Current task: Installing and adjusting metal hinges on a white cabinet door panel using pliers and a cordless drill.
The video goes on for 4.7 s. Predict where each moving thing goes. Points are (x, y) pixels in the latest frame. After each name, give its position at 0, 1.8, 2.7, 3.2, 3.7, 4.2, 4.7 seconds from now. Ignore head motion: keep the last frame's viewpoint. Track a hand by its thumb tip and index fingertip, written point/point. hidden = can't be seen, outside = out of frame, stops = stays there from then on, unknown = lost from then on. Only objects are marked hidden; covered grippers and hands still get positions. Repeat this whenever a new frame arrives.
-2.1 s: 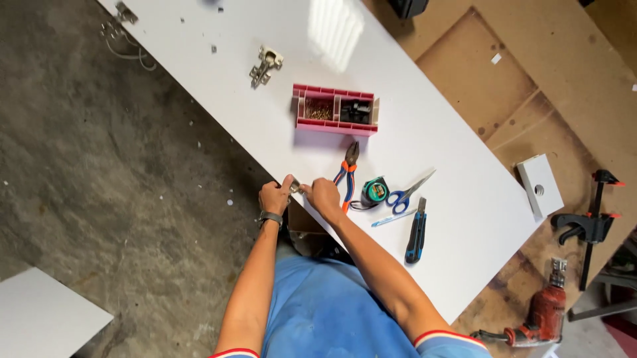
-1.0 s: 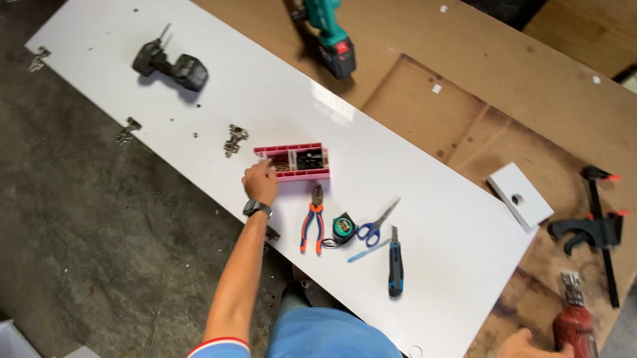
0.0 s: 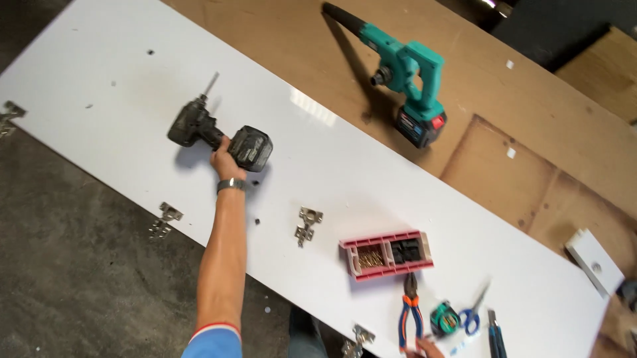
black cordless drill: (214, 134) outside outside outside outside outside outside
left hand: (225, 134)/(225, 134) (362, 216)/(360, 218) (368, 314)/(369, 309) (347, 234)/(348, 238) (366, 284)/(373, 276) (362, 351)/(370, 355) outside
right hand: (417, 355)/(431, 339) outside outside outside outside outside outside

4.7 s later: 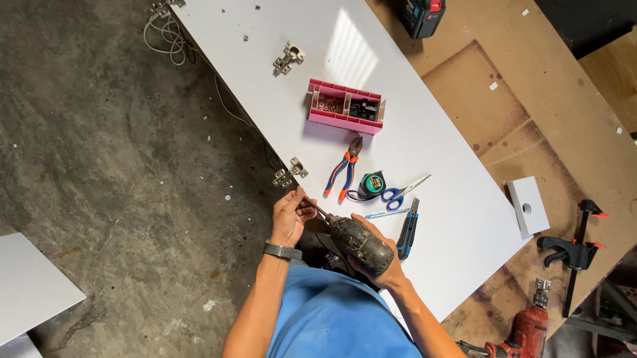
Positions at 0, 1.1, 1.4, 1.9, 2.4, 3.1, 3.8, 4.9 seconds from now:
black cordless drill: (360, 246) (343, 193) (338, 187) (334, 180) (328, 176) stops
left hand: (298, 189)/(304, 198) (301, 175)/(292, 184) (301, 174)/(291, 182) stops
right hand: (347, 259)/(353, 216) (329, 202)/(329, 194) (325, 195)/(323, 189) (321, 187)/(319, 177) (321, 184)/(318, 172) (323, 186)/(315, 165) stops

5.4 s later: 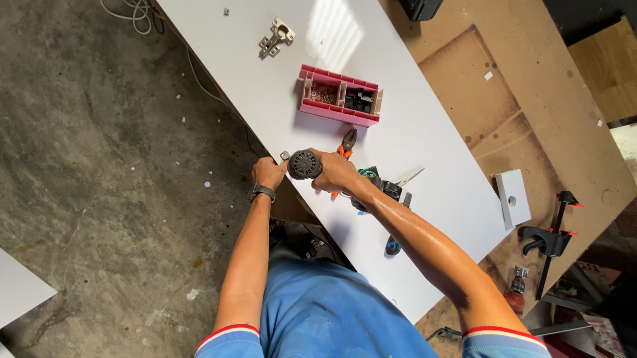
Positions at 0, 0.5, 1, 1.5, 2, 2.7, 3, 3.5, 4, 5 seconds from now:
black cordless drill: (317, 171) (320, 178) (363, 195) (398, 203) (384, 189) (347, 203) (343, 196) (322, 173) (308, 156) (300, 158)
metal cabinet hinge: (285, 157) (288, 160) (306, 169) (306, 169) hidden hidden hidden (283, 165) (285, 165) (288, 170)
left hand: (291, 159)/(280, 170) (287, 160)/(264, 157) (329, 100)/(329, 103) (332, 107)/(328, 101) (323, 104)/(325, 104) (280, 142)/(285, 150) (276, 150)/(284, 157) (289, 170)/(275, 175) stops
right hand: (319, 186)/(303, 157) (325, 191)/(305, 159) (357, 208)/(352, 161) (386, 216)/(394, 172) (368, 203)/(369, 185) (330, 219)/(333, 184) (331, 211)/(323, 189) (313, 185)/(310, 175) (306, 169)/(303, 157) (303, 169)/(287, 144)

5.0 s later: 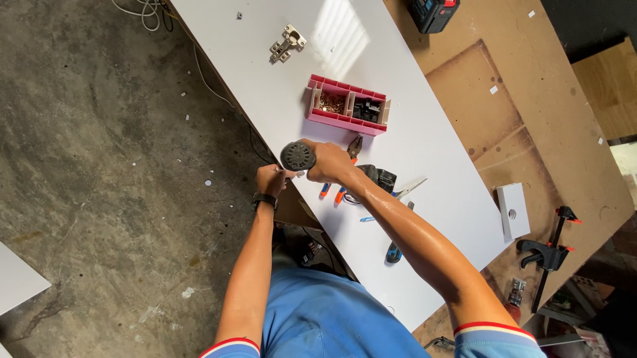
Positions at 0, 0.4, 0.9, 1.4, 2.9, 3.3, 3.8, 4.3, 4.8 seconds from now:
black cordless drill: (310, 162) (308, 162) (307, 161) (310, 161) (488, 251) (482, 246) (481, 245) (486, 253) (490, 258)
metal cabinet hinge: (296, 173) (296, 173) (296, 173) (297, 173) (301, 158) stops
left hand: (293, 172)/(285, 179) (293, 171)/(289, 175) (292, 170)/(288, 174) (293, 168)/(289, 175) (334, 92)/(334, 95) (340, 79)/(345, 84) (454, 161)/(456, 163) (489, 180)/(490, 184) (499, 184)/(496, 189)
right hand: (312, 173)/(297, 147) (307, 174)/(295, 146) (309, 173)/(296, 147) (312, 173)/(297, 145) (477, 240)/(501, 242) (465, 238)/(508, 251) (444, 229)/(477, 228) (446, 235)/(474, 227) (447, 241)/(474, 230)

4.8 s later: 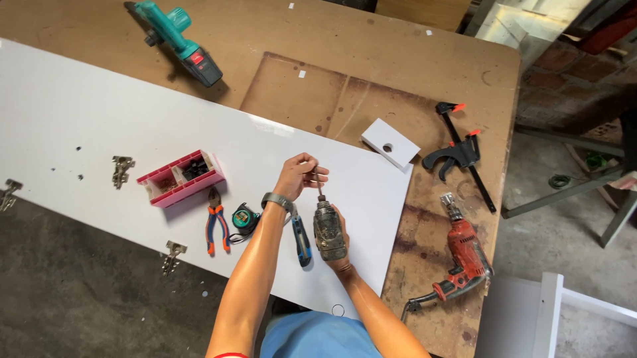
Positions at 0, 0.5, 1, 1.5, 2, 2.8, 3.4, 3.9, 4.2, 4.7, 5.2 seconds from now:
black cordless drill: (328, 230) (312, 190) (296, 197) stops
blue-handled scissors: (259, 210) (259, 210) (259, 210) (270, 209) (206, 200) (329, 327) (328, 326) (330, 319) (338, 322) (337, 330) (350, 312)
left hand: (312, 157)/(314, 162) (245, 200)/(251, 201) (211, 213)/(211, 208) (269, 215)/(264, 202) (214, 192)/(217, 198) (299, 303)/(301, 311) (299, 305)/(302, 313) (300, 305)/(303, 313) (302, 306)/(305, 315) (312, 316)/(312, 312) (290, 305)/(289, 304)
right hand: (313, 234)/(333, 206) (304, 194)/(306, 189) (294, 200)/(298, 193) (307, 265)/(334, 255) (319, 302)/(324, 280) (338, 327)/(331, 319) (340, 333)/(340, 328) (340, 321)/(341, 317) (337, 321)/(338, 325) (337, 323)/(336, 333) (348, 318)/(347, 309)

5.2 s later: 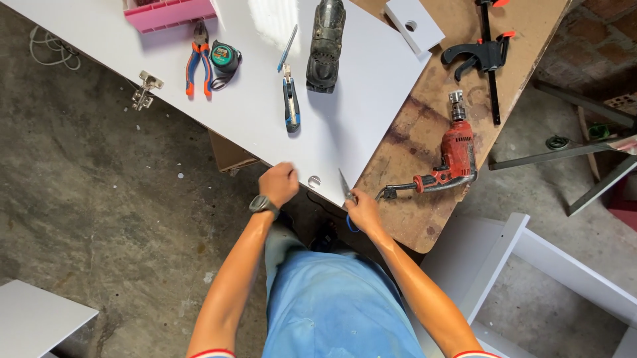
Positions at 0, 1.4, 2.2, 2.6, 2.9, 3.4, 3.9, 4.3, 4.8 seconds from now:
blue-handled scissors: (349, 195) (349, 148) (350, 146) (351, 146) (350, 146) (346, 146) (340, 145) (350, 164) (350, 164)
left hand: (292, 172)/(292, 172) (315, 187)/(320, 181) (313, 186)/(321, 184) (319, 177)/(319, 176) (320, 181)/(320, 182) (324, 182)/(324, 182) (279, 190)/(273, 189) (295, 175)/(296, 184) (295, 175)/(293, 183)
right hand: (345, 201)/(346, 196) (347, 164)/(355, 141) (348, 164)/(357, 138) (349, 163)/(357, 139) (348, 163)/(355, 138) (344, 166)/(351, 142) (329, 168)/(347, 142) (309, 184)/(320, 166) (309, 184)/(313, 171)

